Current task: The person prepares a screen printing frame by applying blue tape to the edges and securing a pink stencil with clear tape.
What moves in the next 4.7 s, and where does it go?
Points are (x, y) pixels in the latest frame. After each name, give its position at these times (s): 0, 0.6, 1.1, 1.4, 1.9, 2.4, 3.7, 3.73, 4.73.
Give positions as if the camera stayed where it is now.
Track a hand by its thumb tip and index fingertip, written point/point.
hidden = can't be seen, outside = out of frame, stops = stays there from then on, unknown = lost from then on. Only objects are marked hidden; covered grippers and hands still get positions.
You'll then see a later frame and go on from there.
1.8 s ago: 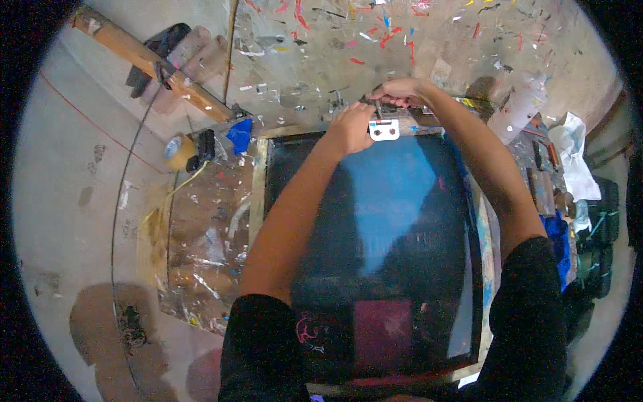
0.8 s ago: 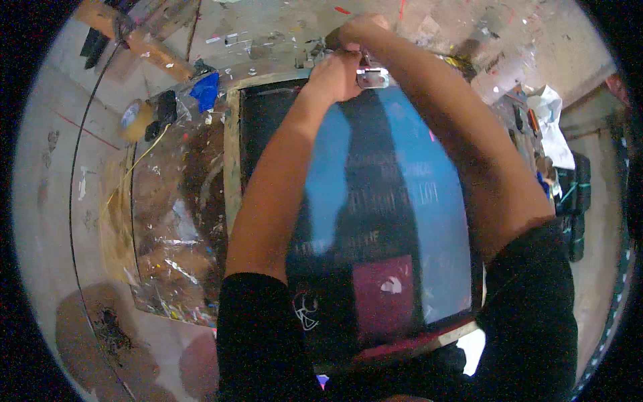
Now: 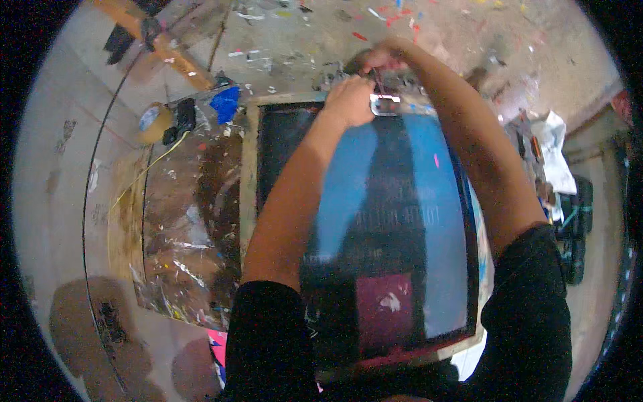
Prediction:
roll of clear yellowish packing tape: (155, 123) (155, 123) (155, 123) (155, 123) (155, 123) (155, 123) (155, 123) (155, 123) (336, 304)
left hand: (374, 109)/(370, 90) (363, 112)/(362, 96) (365, 113)/(362, 95) (367, 112)/(363, 94) (363, 109)/(363, 84) (240, 341)/(243, 344) (201, 251)/(196, 263) (194, 229)/(188, 240) (344, 349)/(340, 344)
right hand: (365, 71)/(382, 70) (367, 68)/(380, 81) (357, 74)/(379, 78) (359, 72)/(381, 79) (403, 112)/(410, 94) (480, 314)/(467, 326) (472, 312)/(464, 321) (476, 311)/(465, 321) (420, 356)/(442, 316)

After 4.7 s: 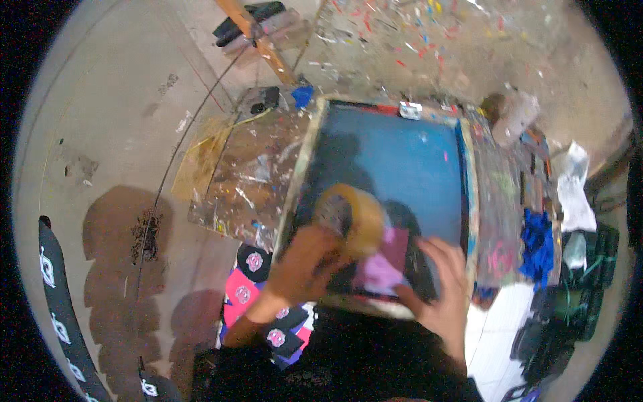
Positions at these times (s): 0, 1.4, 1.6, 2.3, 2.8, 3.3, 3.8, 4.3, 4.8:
roll of clear yellowish packing tape: (348, 221) (393, 303) (394, 302) (395, 306) (394, 302) (398, 303) (392, 291) (348, 250) (299, 226)
strip of clear tape: hidden hidden hidden hidden hidden hidden hidden (403, 235) (474, 280)
left hand: (342, 261)/(340, 244) (386, 342)/(388, 324) (392, 340)/(394, 321) (392, 335)/(386, 315) (381, 341)/(381, 319) (384, 330)/(390, 309) (382, 324)/(389, 294) (352, 254)/(338, 252) (325, 302)/(317, 258)
right hand: (399, 288)/(421, 245) (391, 318)/(401, 299) (385, 325)/(403, 295) (422, 307)/(420, 298) (415, 317)/(418, 302) (419, 292)/(420, 281) (411, 284)/(408, 269) (435, 221)/(433, 218) (527, 268)/(535, 253)

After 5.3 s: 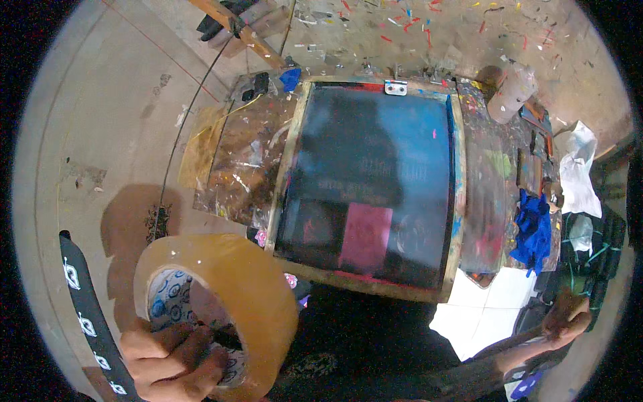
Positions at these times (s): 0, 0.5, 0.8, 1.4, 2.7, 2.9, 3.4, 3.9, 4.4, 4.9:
roll of clear yellowish packing tape: (216, 317) (273, 193) (331, 121) (334, 139) stops
strip of clear tape: (432, 380) (469, 258) (467, 242) (391, 204) (380, 227) stops
left hand: (252, 394)/outside (287, 236)/(277, 225) (353, 125)/(349, 113) (391, 254)/(391, 239) (375, 264)/(368, 258) (374, 263)/(364, 251) (373, 265)/(359, 249) (373, 265)/(360, 248) (369, 264)/(348, 238) (358, 261)/(341, 235)
right hand: (555, 336)/(558, 333) (503, 256)/(508, 245) (489, 234)/(484, 219) (410, 182)/(400, 173) (396, 176)/(392, 177) (395, 178)/(392, 179) (394, 180)/(391, 179) (395, 179)/(390, 179) (389, 182)/(398, 174) (382, 179)/(395, 166)

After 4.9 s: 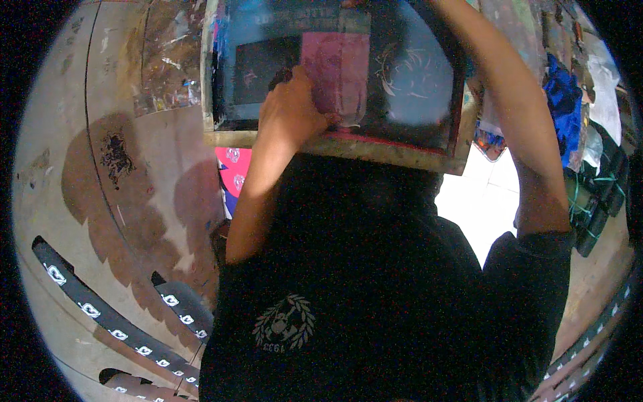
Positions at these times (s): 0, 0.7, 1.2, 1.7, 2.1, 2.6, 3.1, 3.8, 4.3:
roll of clear yellowish packing tape: outside outside outside outside outside (234, 69) (169, 235) outside outside
strip of clear tape: hidden hidden hidden hidden hidden (295, 12) (432, 328) (470, 100) (354, 15)
left hand: (330, 115)/(301, 83) (349, 120)/(353, 109) (227, 59)/(341, 82) (183, 75)/(166, 74) (220, 33)/(198, 4) (242, 72)/(227, 67) (181, 234)/(162, 212) outside (341, 48)/(374, 22)
right hand: (353, 7)/outside (372, 24)/(354, 8) (422, 6)/outside (505, 46)/(505, 30) outside outside/(331, 2) (581, 251)/(580, 244) (537, 101)/(523, 68) (374, 1)/outside

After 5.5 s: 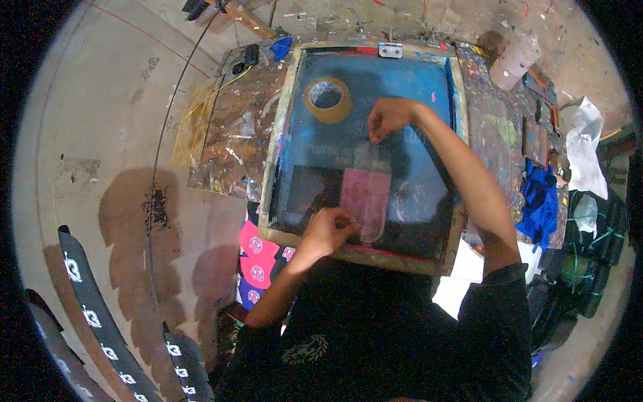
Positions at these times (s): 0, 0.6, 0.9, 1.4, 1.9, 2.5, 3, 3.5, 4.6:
strip of clear tape: (364, 186) (365, 188) (363, 190) (362, 193) (357, 194) stops
left hand: (356, 227)/(349, 225) (359, 230)/(348, 220) (358, 229)/(344, 214) (353, 230)/(327, 205) (341, 231)/(325, 206) (370, 243)/(368, 234) (364, 231)/(359, 221) (356, 222)/(355, 208) (379, 240)/(370, 241)
right hand: (378, 142)/(373, 140) (378, 144)/(373, 141) (378, 148)/(372, 143) (373, 151)/(371, 135) (369, 147)/(372, 129) (364, 188)/(361, 180) (367, 193)/(364, 187) (373, 181)/(370, 174) (387, 144)/(380, 138)

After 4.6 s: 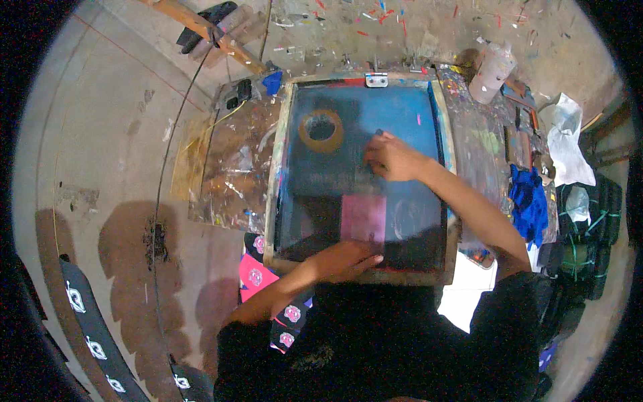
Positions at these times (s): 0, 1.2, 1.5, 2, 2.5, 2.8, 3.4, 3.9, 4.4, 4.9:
roll of clear yellowish packing tape: (321, 131) (283, 246) (258, 227) (248, 306) (316, 148) (334, 125) (334, 131) stops
strip of clear tape: hidden (346, 194) (400, 207) (436, 384) (507, 270) (532, 289) (528, 281) (464, 250) (451, 239) (433, 228)
left hand: (380, 260)/(371, 263) (294, 239)/(286, 235) (279, 249)/(275, 226) (259, 355)/(281, 386) (334, 172)/(341, 157) (356, 129)/(359, 121) (383, 250)/(387, 220) (459, 278)/(493, 229) (413, 202)/(418, 203) (436, 182)/(436, 183)
right hand: (378, 171)/(372, 166) (389, 155)/(389, 157) (483, 166)/(484, 165) (568, 323)/(564, 329) (538, 263)/(540, 260) (550, 280)/(554, 275) (545, 274)/(552, 267) (486, 261)/(485, 252) (482, 271)/(489, 264) (438, 276)/(441, 272)

